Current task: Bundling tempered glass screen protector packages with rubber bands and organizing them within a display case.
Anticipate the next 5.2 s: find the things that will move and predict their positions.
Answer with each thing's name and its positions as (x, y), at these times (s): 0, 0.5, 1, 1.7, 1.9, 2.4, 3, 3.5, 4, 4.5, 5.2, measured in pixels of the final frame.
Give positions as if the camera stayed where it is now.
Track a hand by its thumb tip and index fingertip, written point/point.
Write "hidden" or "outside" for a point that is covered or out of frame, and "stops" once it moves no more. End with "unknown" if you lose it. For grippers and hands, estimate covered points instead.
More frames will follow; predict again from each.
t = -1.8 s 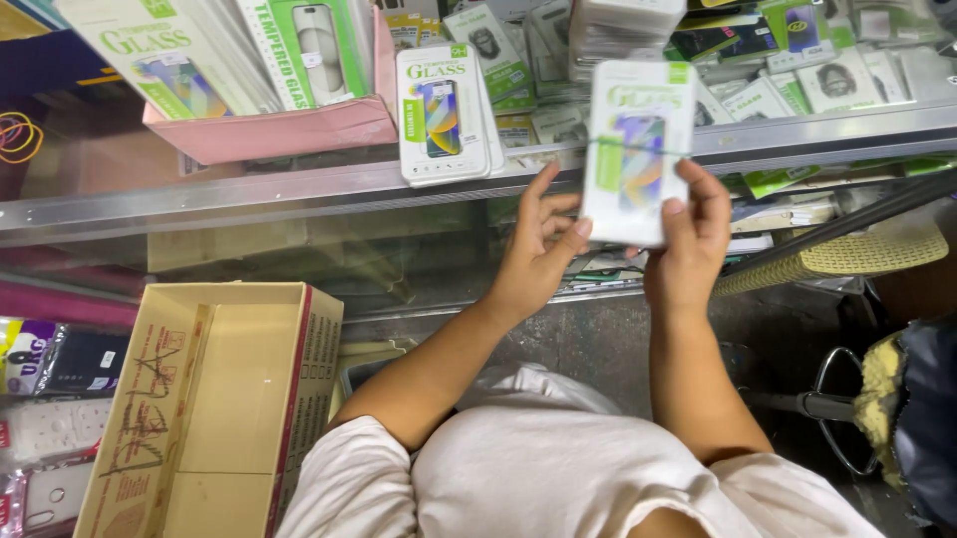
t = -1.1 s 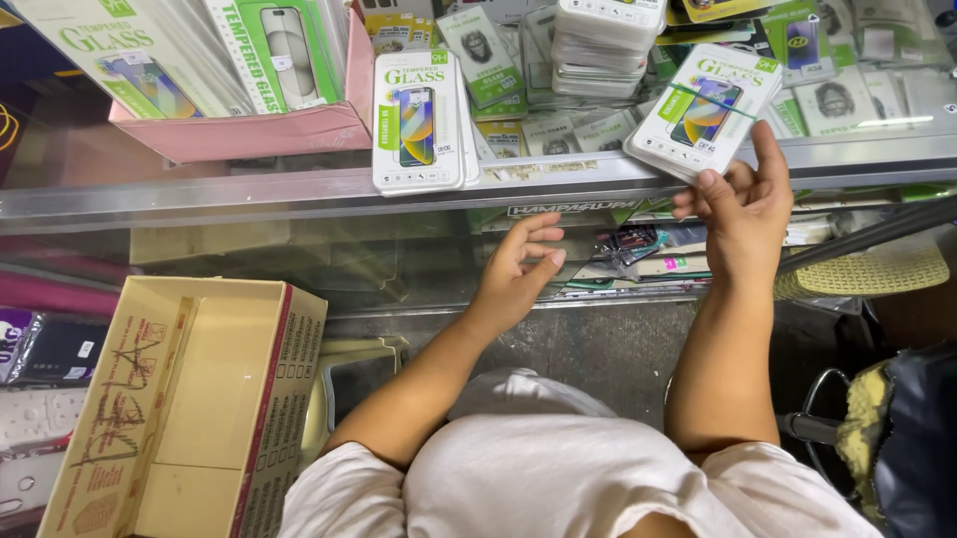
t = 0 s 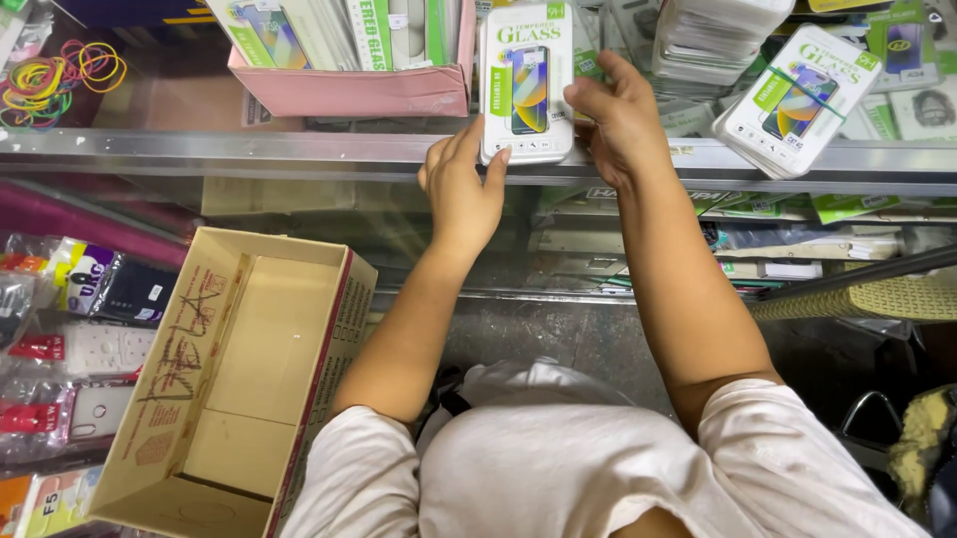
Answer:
stack of tempered glass screen protectors: (526, 84) (541, 58) (557, 40) (448, 121) (333, 194) (207, 254) (194, 254) (182, 245) (197, 183) (320, 162) (424, 179)
yellow rubber band: hidden hidden hidden hidden hidden hidden hidden (105, 32) (287, 180) (402, 247) (498, 202)
left hand: (508, 153)/(484, 117) (537, 99)/(475, 28) (543, 101)/(500, 42) (439, 182)/(402, 128) (361, 227)/(345, 196) (221, 266)/(222, 246) (205, 264)/(210, 245) (194, 261)/(203, 238) (206, 220)/(236, 180) (317, 191)/(342, 167) (408, 206)/(451, 189)
right hand: (572, 86)/(599, 52) (566, 92)/(587, 34) (564, 101)/(596, 44) (485, 171)/(495, 119) (396, 225)/(390, 177) (210, 185)/(196, 167) (154, 76)/(141, 68) (137, 57)/(143, 52) (299, 183)/(292, 162) (408, 280)/(399, 277) (492, 271)/(487, 209)

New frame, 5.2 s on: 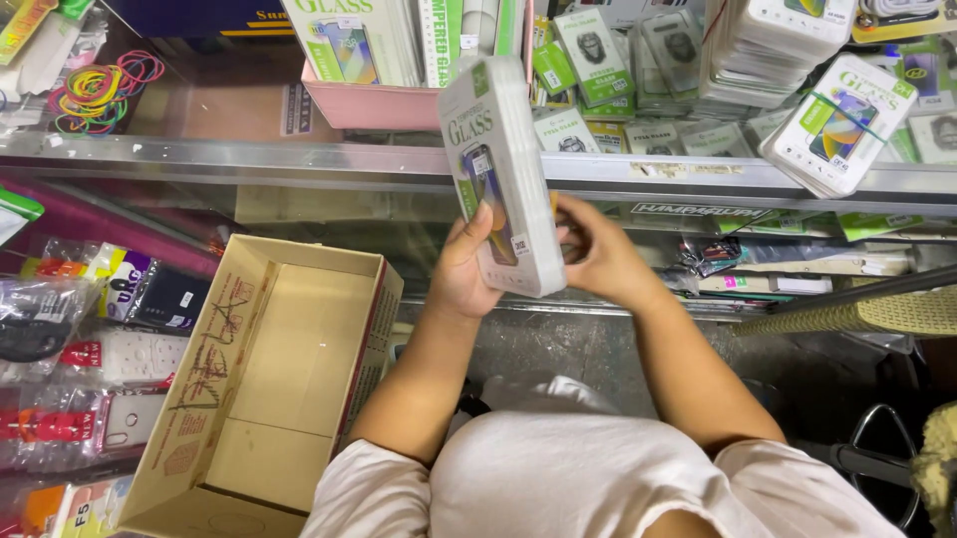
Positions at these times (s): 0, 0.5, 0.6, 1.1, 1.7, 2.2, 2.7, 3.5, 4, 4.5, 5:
stack of tempered glass screen protectors: (501, 176) (550, 236) (544, 244) (532, 260) (562, 254) (501, 179) (573, 181) (667, 173) (845, 141) (849, 134) (847, 132)
yellow rubber band: (555, 203) (614, 202) (611, 207) (560, 228) (543, 258) (503, 204) (570, 188) (666, 183) (847, 137) (850, 132) (856, 121)
left hand: (478, 203)/(519, 188) (527, 262)/(518, 238) (521, 266)/(510, 242) (520, 279)/(507, 250) (512, 294)/(519, 254) (487, 205)/(483, 173) (564, 212)/(548, 181) (635, 202)/(613, 170) (798, 175)/(780, 111) (806, 192)/(815, 94) (826, 177)/(845, 133)
right hand: (547, 270)/(543, 209) (590, 266)/(592, 144) (586, 272)/(585, 153) (557, 289)/(543, 176) (545, 230)/(521, 228) (553, 247)/(551, 242) (626, 214)/(631, 168) (686, 219)/(727, 183) (833, 192)/(912, 159) (820, 174)/(899, 139) (907, 110)/outside

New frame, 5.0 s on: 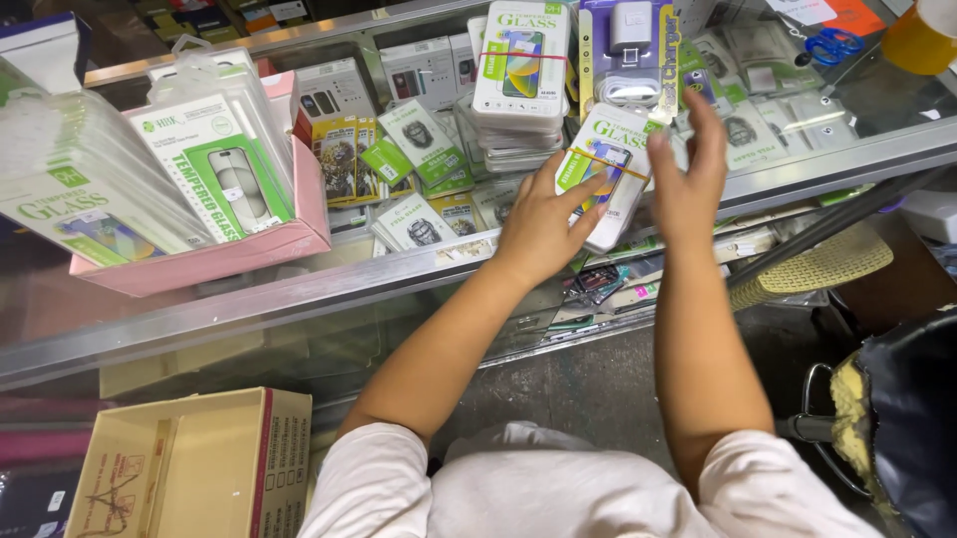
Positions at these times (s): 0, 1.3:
purple packaged white phone charger: (628, 52) (577, 29)
left hand: (605, 214)/(605, 174) (592, 249)/(604, 198)
right hand: (647, 141)/(687, 96) (597, 58)/(608, 18)

